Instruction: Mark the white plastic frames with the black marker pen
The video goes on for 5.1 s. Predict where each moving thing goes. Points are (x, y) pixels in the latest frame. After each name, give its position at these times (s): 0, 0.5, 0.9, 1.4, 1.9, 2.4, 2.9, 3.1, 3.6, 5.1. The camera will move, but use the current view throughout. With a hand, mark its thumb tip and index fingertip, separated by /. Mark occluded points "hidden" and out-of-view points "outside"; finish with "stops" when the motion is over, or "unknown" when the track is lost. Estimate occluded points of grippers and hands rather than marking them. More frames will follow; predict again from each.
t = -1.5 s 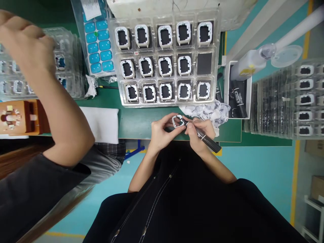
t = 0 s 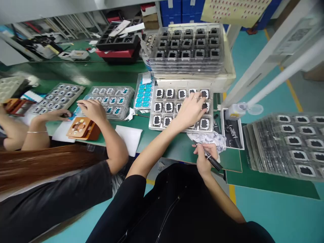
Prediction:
black marker pen: (209, 157) (208, 156) (208, 158) (206, 157) (202, 157) (201, 157) (198, 161) (201, 158) (199, 159) (205, 156)
white plastic frame: (159, 93) (160, 94) (161, 96) (179, 140) (184, 144) stops
left hand: (205, 108)/(206, 100) (163, 98)/(160, 98) (168, 100)/(162, 99) (186, 147)/(182, 136) (187, 150)/(187, 141) (188, 149)/(187, 141) (186, 149)/(188, 142) (186, 149)/(188, 142) (186, 149)/(188, 142) (189, 151)/(186, 139)
right hand: (199, 143)/(202, 147) (196, 143)/(200, 147) (197, 143)/(201, 148) (196, 146)/(200, 148) (189, 145)/(193, 148) (189, 146)/(192, 148) (187, 148)/(188, 150) (190, 146)/(191, 149) (188, 147)/(188, 150) (193, 146)/(197, 149)

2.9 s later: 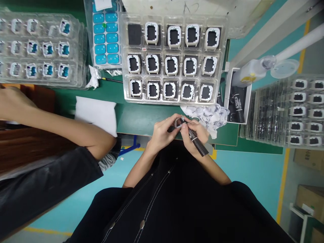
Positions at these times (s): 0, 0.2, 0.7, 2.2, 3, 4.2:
black marker pen: (195, 140) (198, 137) (196, 138) (204, 135) stops
white plastic frame: (179, 124) (179, 123) (179, 123) (179, 120) (131, 33) (134, 32)
white plastic frame: (151, 33) (151, 33) (151, 33) (151, 33) (151, 33) (155, 85)
left hand: (180, 125)/(183, 118) (181, 125)/(183, 118) (180, 125)/(183, 117) (184, 128)/(180, 113) (137, 41)/(133, 21) (160, 77)/(152, 74)
right hand: (182, 125)/(183, 128) (185, 123)/(186, 126) (183, 125)/(184, 128) (190, 123)/(194, 126) (192, 121)/(195, 125) (192, 121)/(195, 126)

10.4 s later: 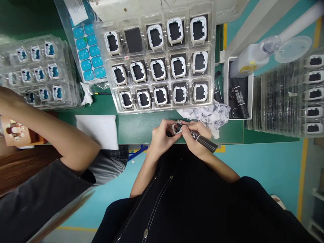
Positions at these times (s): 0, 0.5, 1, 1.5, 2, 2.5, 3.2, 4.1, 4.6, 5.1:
black marker pen: (200, 139) (201, 139) (204, 140) (207, 141) (209, 137) (209, 134) (209, 135) (201, 139) (202, 140) (199, 144)
white plastic frame: (177, 128) (177, 128) (178, 128) (178, 128) (161, 120) (137, 33) (133, 39) stops
white plastic frame: (155, 37) (155, 37) (155, 37) (155, 37) (155, 37) (155, 37) (138, 109) (179, 126) stops
left hand: (183, 132)/(175, 124) (183, 132)/(175, 124) (186, 134)/(174, 125) (187, 134)/(176, 124) (175, 129)/(162, 108) (154, 40)/(145, 21) (142, 104)/(134, 101) (184, 130)/(179, 120) (184, 129)/(180, 120) (181, 130)/(181, 123)
right hand: (182, 126)/(184, 130) (183, 126)/(184, 132) (185, 128)/(188, 132) (188, 128)/(192, 131) (194, 122)/(198, 124) (195, 121)/(198, 125) (194, 121)/(197, 126) (185, 128)/(189, 129) (184, 128)/(188, 130) (182, 131)/(183, 135)

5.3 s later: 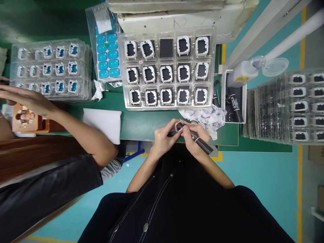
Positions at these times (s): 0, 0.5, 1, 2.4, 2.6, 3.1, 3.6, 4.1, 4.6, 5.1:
black marker pen: (198, 140) (198, 140) (197, 140) (202, 142) (205, 142) (204, 136) (203, 135) (205, 136) (206, 137) (201, 136)
white plastic frame: (179, 126) (178, 126) (178, 126) (179, 126) (178, 126) (168, 60) (166, 44) (166, 46) stops
white plastic frame: (183, 46) (183, 46) (183, 46) (183, 46) (183, 46) (183, 46) (183, 46) (175, 48) (173, 124) (180, 123)
left hand: (183, 130)/(182, 123) (182, 131)/(180, 123) (182, 129)/(181, 123) (185, 133)/(179, 120) (185, 132)/(179, 120) (176, 72)/(167, 49) (183, 52)/(182, 39) (185, 59)/(174, 45) (181, 132)/(174, 117) (183, 128)/(181, 118)
right hand: (184, 127)/(184, 131) (185, 126)/(184, 131) (183, 128)/(183, 131) (187, 129)/(190, 133) (191, 128)/(194, 131) (191, 124)/(194, 129) (192, 123)/(194, 129) (193, 123)/(195, 128) (193, 122)/(195, 128) (187, 125)/(190, 129)

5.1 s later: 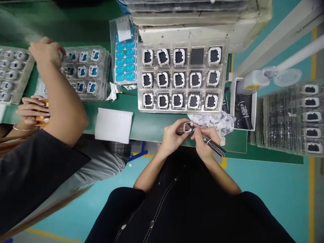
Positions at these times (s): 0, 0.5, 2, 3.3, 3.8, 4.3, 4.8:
black marker pen: (209, 142) (209, 141) (208, 143) (212, 143) (217, 144) (214, 143) (214, 142)
white plastic frame: (188, 128) (188, 129) (187, 129) (187, 128) (186, 128) (185, 51) hidden
left hand: (191, 132)/(190, 123) (191, 133)/(188, 123) (191, 132)/(188, 126) (194, 136)/(187, 123) (192, 136)/(186, 125) (208, 68)/(199, 52) (217, 65)/(213, 56)
right hand: (195, 129)/(198, 134) (195, 128)/(197, 132) (194, 130)/(194, 133) (197, 131)/(200, 134) (205, 130)/(207, 134) (203, 129)/(205, 132) (203, 128)/(205, 133)

